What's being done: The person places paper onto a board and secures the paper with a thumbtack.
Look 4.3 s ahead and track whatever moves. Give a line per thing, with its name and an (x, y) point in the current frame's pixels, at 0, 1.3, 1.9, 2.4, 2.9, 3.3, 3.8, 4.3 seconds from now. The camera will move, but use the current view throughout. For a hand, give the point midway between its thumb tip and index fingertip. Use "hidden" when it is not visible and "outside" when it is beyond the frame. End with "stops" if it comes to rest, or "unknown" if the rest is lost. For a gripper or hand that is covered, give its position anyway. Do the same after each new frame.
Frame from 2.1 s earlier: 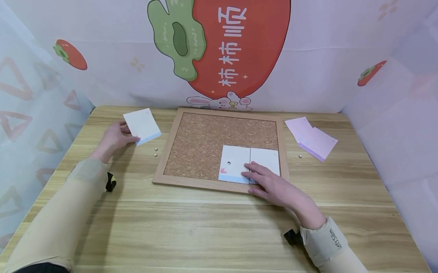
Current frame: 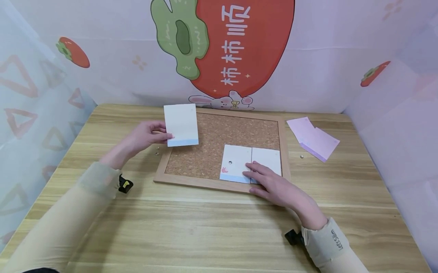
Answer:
white note paper with blue strip: (181, 125) (205, 152) (207, 155) (207, 157) stops
left hand: (167, 136) (188, 159) (189, 163) (190, 164) (190, 164) (190, 163) (192, 161) (195, 157)

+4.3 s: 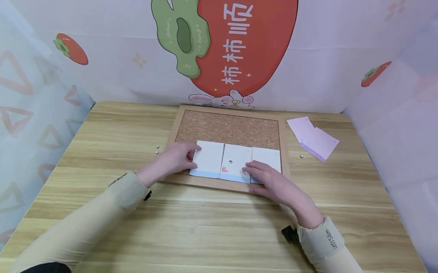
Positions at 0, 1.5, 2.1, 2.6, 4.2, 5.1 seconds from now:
left hand: (195, 157) (196, 160) (188, 150) (170, 142) (156, 153) (154, 154)
right hand: (243, 180) (214, 175) unknown

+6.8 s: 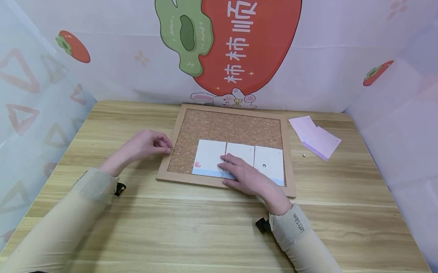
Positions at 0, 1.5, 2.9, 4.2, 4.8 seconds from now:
silver thumbtack: (171, 150) (190, 150) (204, 151) stops
left hand: (166, 151) (185, 151) (199, 150) (202, 153) (202, 152)

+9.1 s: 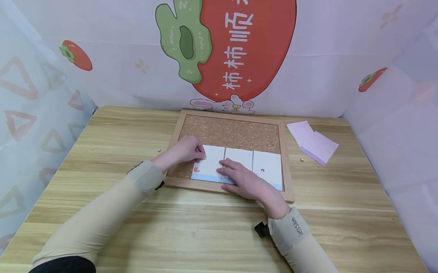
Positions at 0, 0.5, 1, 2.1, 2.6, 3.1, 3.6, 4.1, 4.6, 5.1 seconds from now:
left hand: (201, 158) (201, 159) (202, 158) (188, 147) (180, 174) stops

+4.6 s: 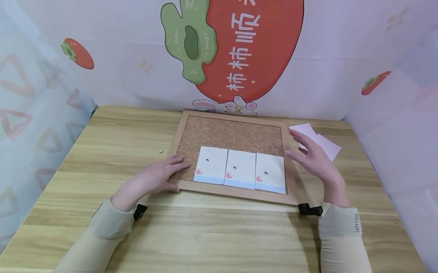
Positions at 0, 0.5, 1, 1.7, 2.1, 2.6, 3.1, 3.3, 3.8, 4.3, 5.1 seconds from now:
pink note paper with purple strip: (327, 148) (327, 148) (322, 150) (321, 150) (323, 148) (329, 146) (327, 134) (321, 136) (296, 139) (295, 140) (279, 140)
right hand: (285, 141) (322, 142) (326, 146) (327, 147) (327, 146) (335, 142) (334, 130) (327, 134) (302, 136) (299, 140) (282, 139)

